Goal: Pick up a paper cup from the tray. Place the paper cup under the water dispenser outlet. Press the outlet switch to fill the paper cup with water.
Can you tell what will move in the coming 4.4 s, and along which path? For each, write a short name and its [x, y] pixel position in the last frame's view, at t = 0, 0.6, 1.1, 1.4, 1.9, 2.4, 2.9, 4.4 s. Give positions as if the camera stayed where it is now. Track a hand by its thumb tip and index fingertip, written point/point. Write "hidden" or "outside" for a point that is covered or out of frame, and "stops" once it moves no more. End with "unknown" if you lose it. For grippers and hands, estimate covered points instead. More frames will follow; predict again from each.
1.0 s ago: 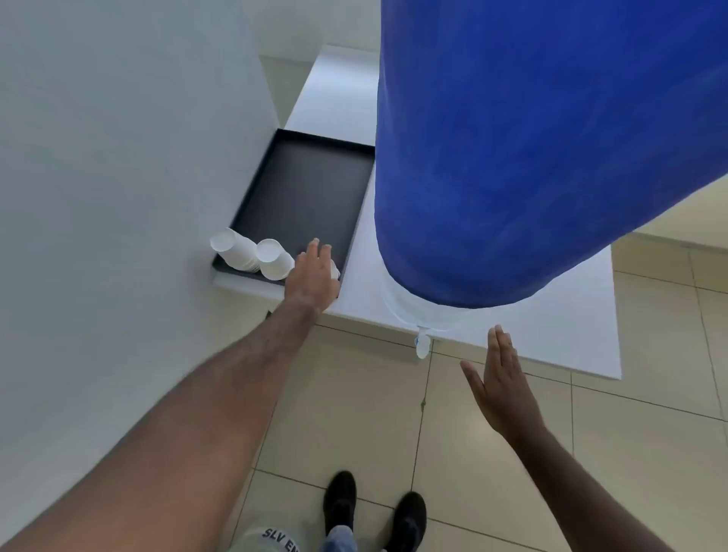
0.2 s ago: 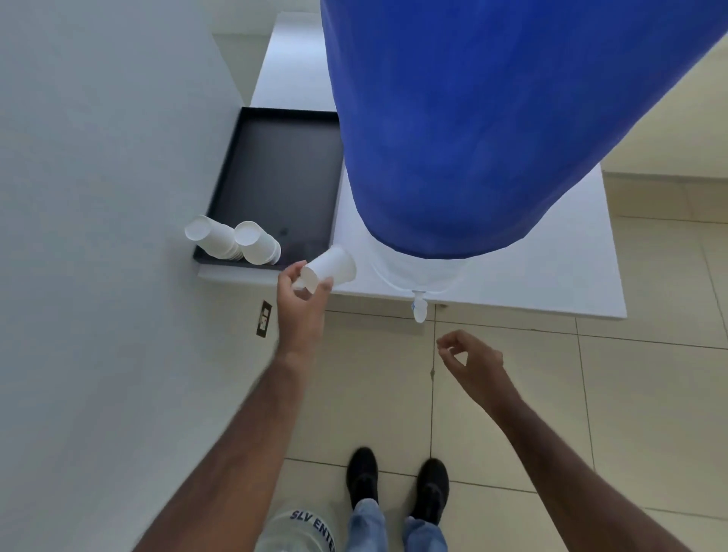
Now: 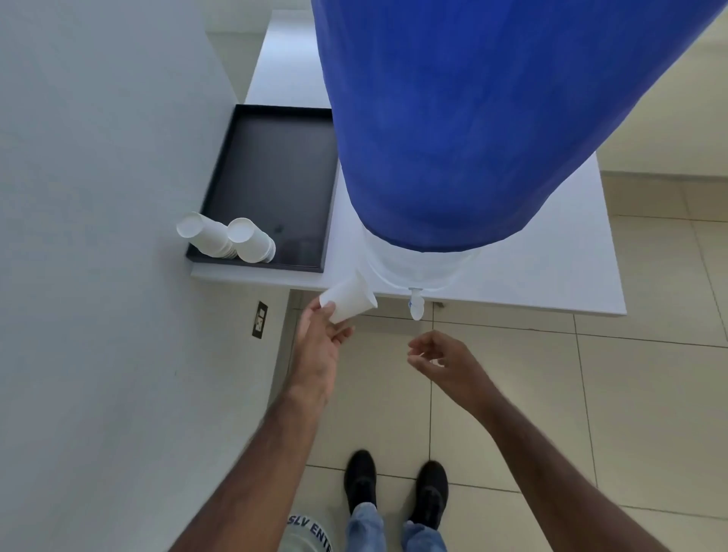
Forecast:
white paper cup: [348, 298] [388, 348] [409, 334] [409, 320] stops
left hand: [330, 307]/[330, 297] [366, 347]/[391, 342] [382, 327]/[379, 313] [405, 317]/[407, 293] [417, 314]/[410, 293] [413, 295]/[416, 292] stops
right hand: [409, 358]/[411, 349] [373, 372]/[388, 330] [393, 348]/[412, 322] [391, 329]/[412, 307] stops

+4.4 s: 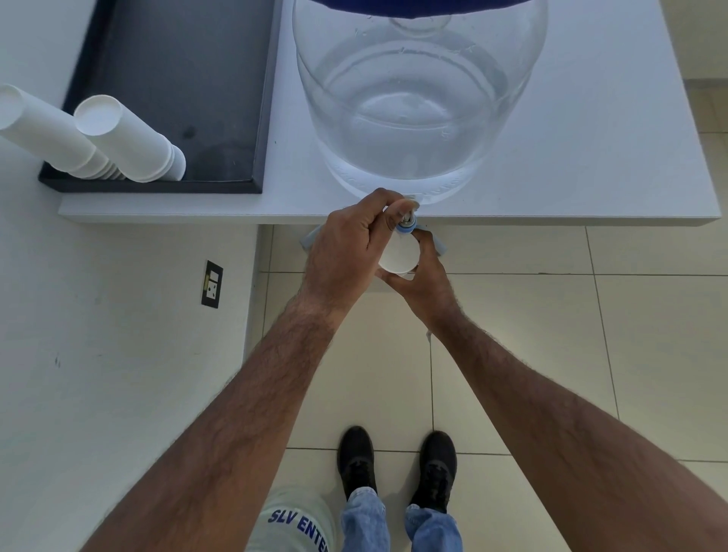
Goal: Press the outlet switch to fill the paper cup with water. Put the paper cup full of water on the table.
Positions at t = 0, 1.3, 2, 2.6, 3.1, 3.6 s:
white paper cup: [399, 254] [405, 253] [443, 258] [586, 177] [579, 144] [565, 150]
left hand: [399, 202]/[403, 205] [404, 231]/[412, 212] [401, 247]/[405, 230] [402, 250]/[414, 233] [407, 249]/[413, 228] [401, 250]/[406, 229]
right hand: [377, 271]/[403, 235] [382, 270]/[404, 237] [418, 281]/[451, 239] [545, 202]/[601, 154] [541, 167]/[594, 128] [532, 189]/[588, 150]

